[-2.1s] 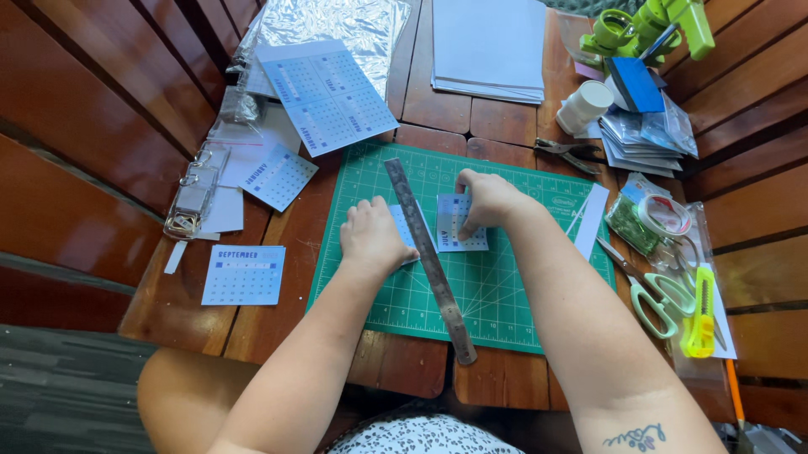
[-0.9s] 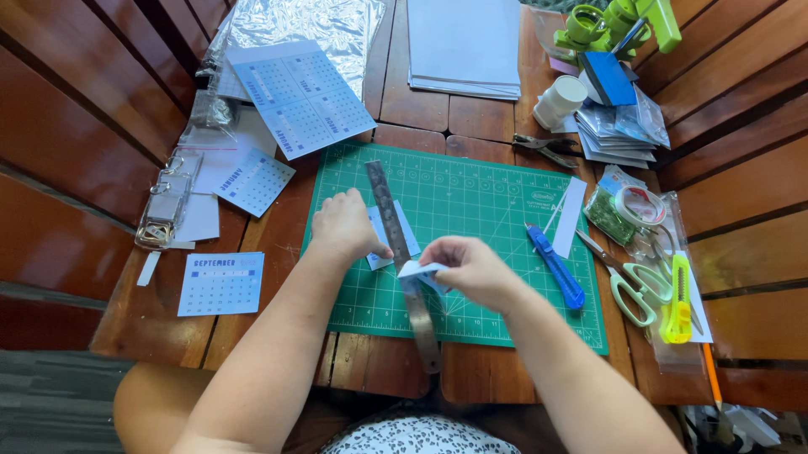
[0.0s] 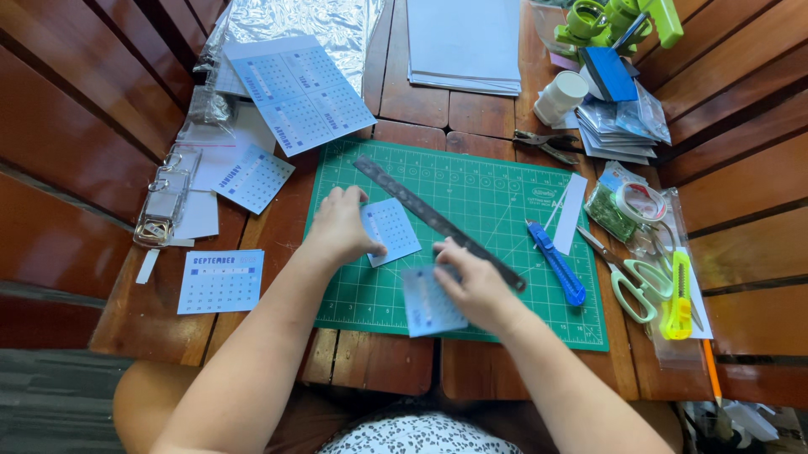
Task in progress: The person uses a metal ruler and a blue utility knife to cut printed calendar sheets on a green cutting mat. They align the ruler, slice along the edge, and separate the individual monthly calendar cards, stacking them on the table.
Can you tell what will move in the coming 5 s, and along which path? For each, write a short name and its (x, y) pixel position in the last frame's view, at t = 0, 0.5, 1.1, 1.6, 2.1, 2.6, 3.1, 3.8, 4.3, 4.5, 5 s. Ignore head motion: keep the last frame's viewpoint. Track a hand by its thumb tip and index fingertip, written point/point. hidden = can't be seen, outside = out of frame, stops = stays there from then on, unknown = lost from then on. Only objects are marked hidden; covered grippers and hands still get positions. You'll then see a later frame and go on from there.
metal ruler: (437, 222) (452, 201) stops
July and August calendar cards: (433, 300) (451, 269) (451, 269) (451, 269) (451, 269) (451, 269) (466, 265) (469, 270) (476, 275) (474, 274) (473, 265)
calendar card stack with May on top: (389, 232) (384, 230) (383, 230) (400, 214) (416, 214) (404, 219) (395, 218) stops
left hand: (384, 253)/(361, 203) (383, 267)/(357, 210) (381, 268)/(355, 204) (378, 232)/(343, 195) (383, 219)/(383, 193) (366, 222)/(348, 187) (373, 226)/(335, 182) (371, 224)/(341, 186) stops
right hand: (434, 273)/(438, 267) (395, 247)/(383, 195) (392, 245)/(381, 199) (397, 209)/(398, 175) (429, 226)/(444, 187) (439, 237)/(447, 223) (459, 276)/(458, 227) (480, 281)/(487, 260) (493, 294)/(477, 247) (471, 299)/(455, 240) (474, 258)/(473, 244)

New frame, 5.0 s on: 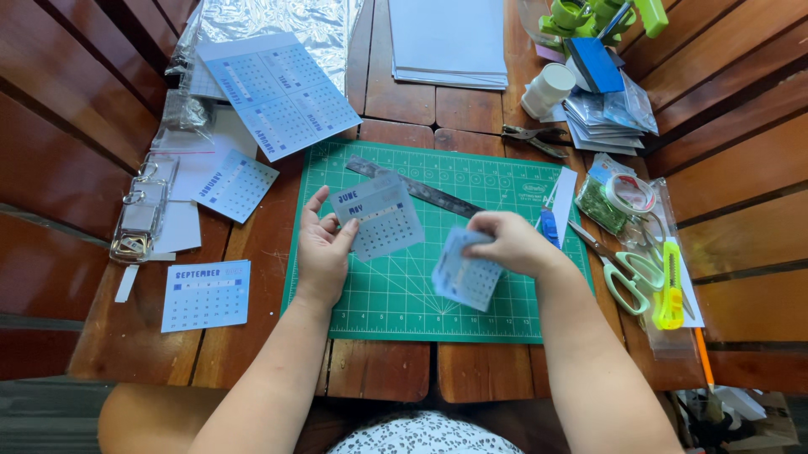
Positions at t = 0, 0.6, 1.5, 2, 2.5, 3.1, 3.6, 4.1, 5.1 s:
calendar card stack with May on top: (380, 218) (436, 241) (443, 250) (420, 254) (417, 260) (398, 288) (409, 269) (447, 263) (461, 259)
September calendar cards: (206, 295) (206, 295) (206, 295) (206, 295) (211, 295) (314, 269) (395, 233) hidden hidden
left hand: (355, 224)/(326, 189) (408, 232)/(402, 213) (416, 249)/(426, 227) (266, 263)/(245, 223) (236, 299)/(169, 273) (300, 278)/(302, 233) (397, 249)/(368, 228) (425, 257)/(409, 209) (426, 251)/(437, 233)
right hand: (467, 259)/(465, 245) (464, 235)/(458, 219) (445, 249)/(442, 230) (445, 249)/(448, 238) (442, 251)/(444, 237) (421, 273)/(431, 232) (411, 262)/(452, 224) (448, 254)/(449, 247) (450, 252)/(452, 240)

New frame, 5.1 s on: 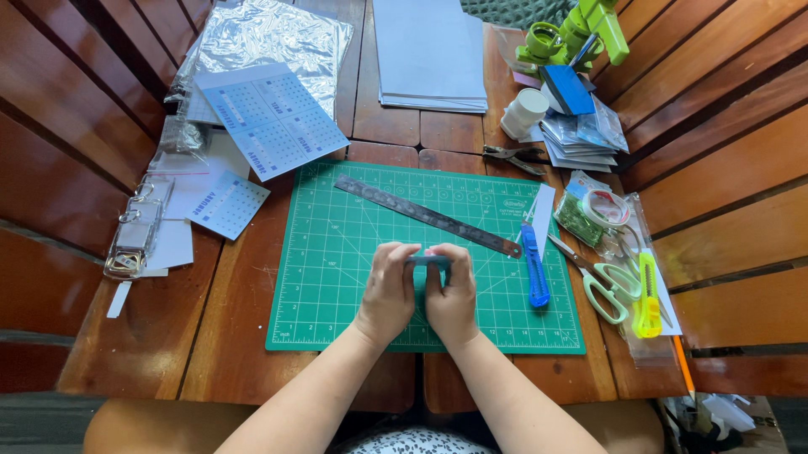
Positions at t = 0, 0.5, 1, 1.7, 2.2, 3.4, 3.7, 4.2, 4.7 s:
metal ruler: (427, 216) (427, 216) (427, 216) (427, 216) (427, 216) (465, 226) (563, 211) (460, 255) (448, 252)
blue utility knife: (534, 265) (534, 265) (534, 265) (532, 256) (536, 258) (530, 252) (606, 270) (515, 296) (482, 289)
calendar card stack with May on top: (428, 261) (423, 260) (395, 255) (217, 304) (206, 303) stops
four-month calendar sheet: (273, 120) (273, 120) (273, 120) (273, 120) (273, 120) (320, 114) (408, 207) (400, 254) (396, 247)
left hand: (409, 264)/(419, 246) (407, 266)/(414, 247) (391, 262)/(392, 259) (192, 299)/(195, 281) (260, 238)/(230, 222) (305, 167)/(299, 128) (332, 202)/(366, 163) (357, 235)/(386, 237) (433, 231)/(426, 196)
right hand: (433, 264)/(434, 252) (429, 265)/(428, 256) (399, 267)/(418, 268) (529, 266)/(542, 257) (533, 279)/(541, 263) (515, 278)/(515, 270) (576, 285)/(578, 271) (489, 309)/(491, 291) (474, 308)/(474, 288)

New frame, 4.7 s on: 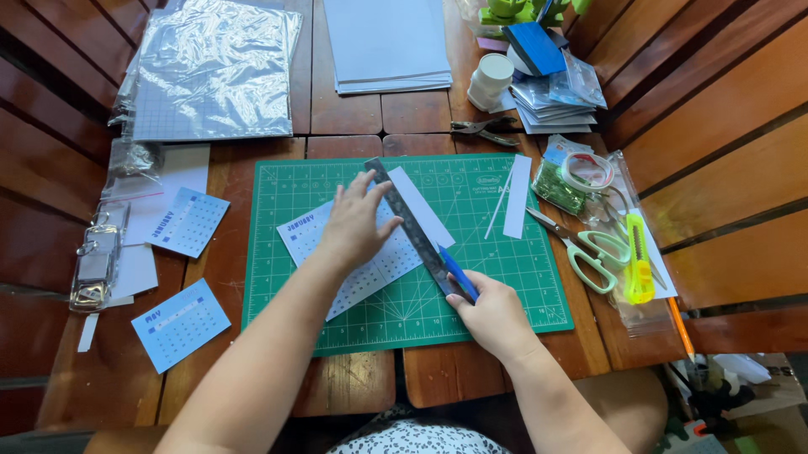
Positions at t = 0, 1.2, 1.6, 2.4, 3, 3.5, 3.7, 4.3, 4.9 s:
blue utility knife: (460, 276) (468, 307) stops
right hand: (450, 298)/(450, 276) (462, 329)/(468, 302) stops

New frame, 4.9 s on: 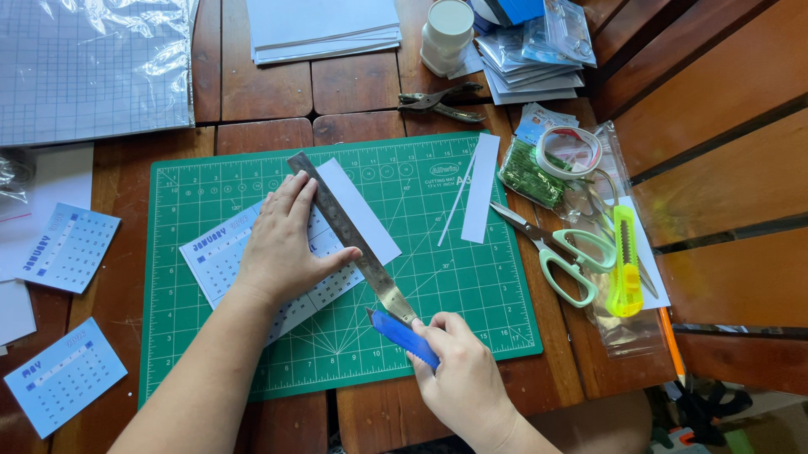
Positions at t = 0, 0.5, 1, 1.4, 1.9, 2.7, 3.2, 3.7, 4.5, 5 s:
metal ruler: (357, 250) (367, 261) (370, 261) (372, 264) (364, 270) (363, 266) (363, 261) (360, 259) (365, 262) (366, 262)
blue utility knife: (405, 338) (445, 318) (341, 184) (332, 182) (327, 182) (347, 205) (364, 235) (384, 266) (420, 243) (383, 220)
four-month calendar sheet: (290, 252) (288, 251) (280, 249) (278, 248) (261, 254) (271, 251) (272, 252) (274, 252) (262, 258) (263, 258)
left hand: (358, 253)/(312, 180) (377, 274)/(312, 176) (371, 275)/(309, 183) (363, 267)/(309, 180) (330, 248)/(300, 182) (350, 265)/(304, 183) (360, 268)/(306, 182) stops
right hand: (407, 359)/(415, 318) (430, 330)/(429, 298) (347, 202)/(341, 176) (341, 194)/(334, 172) (338, 188)/(325, 173) (357, 211)/(346, 197) (382, 247)/(367, 230) (405, 285)/(391, 262) (424, 269)/(412, 236) (391, 240)/(378, 214)

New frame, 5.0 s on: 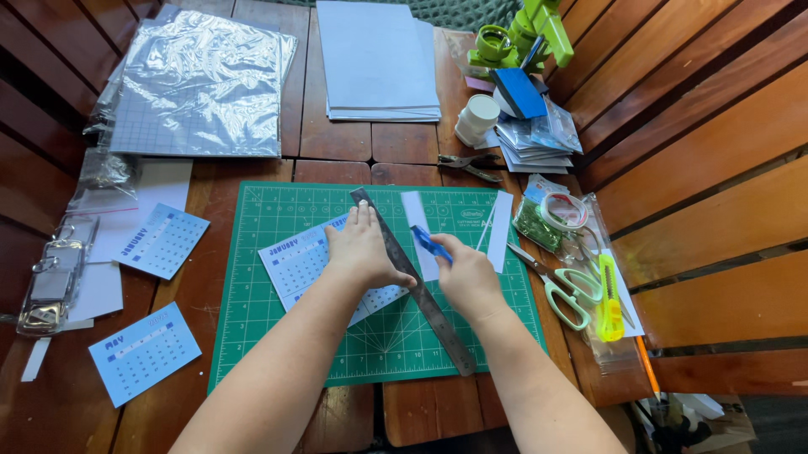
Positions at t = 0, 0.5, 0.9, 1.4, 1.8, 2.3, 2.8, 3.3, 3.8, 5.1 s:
metal ruler: (413, 280) (412, 281) (406, 277) (464, 243) (462, 263) (446, 265) (415, 277) stops
blue utility knife: (433, 246) (496, 270) (445, 300) (506, 281) (498, 283) (484, 288) (447, 291) (459, 324) (457, 336) (450, 341)
four-month calendar sheet: (333, 266) (336, 274) (354, 284) (345, 278) (357, 259) (353, 257) stops
white paper offcut strip: (420, 235) (483, 241) stops
left hand: (416, 282)/(372, 210) (356, 247)/(335, 213) (371, 247)/(340, 214) (293, 232)/(307, 219) (300, 295)/(296, 312) (341, 316)/(345, 316) (399, 260)/(383, 218) (415, 263)/(380, 201) stops
right hand: (439, 262)/(429, 241) (471, 298)/(487, 281) (431, 333)/(445, 319) (482, 305)/(487, 293) (477, 309)/(483, 290) (463, 309)/(467, 292) (432, 314)/(437, 297) (451, 343)/(453, 326) (449, 358)/(454, 330) (445, 360)/(454, 329)

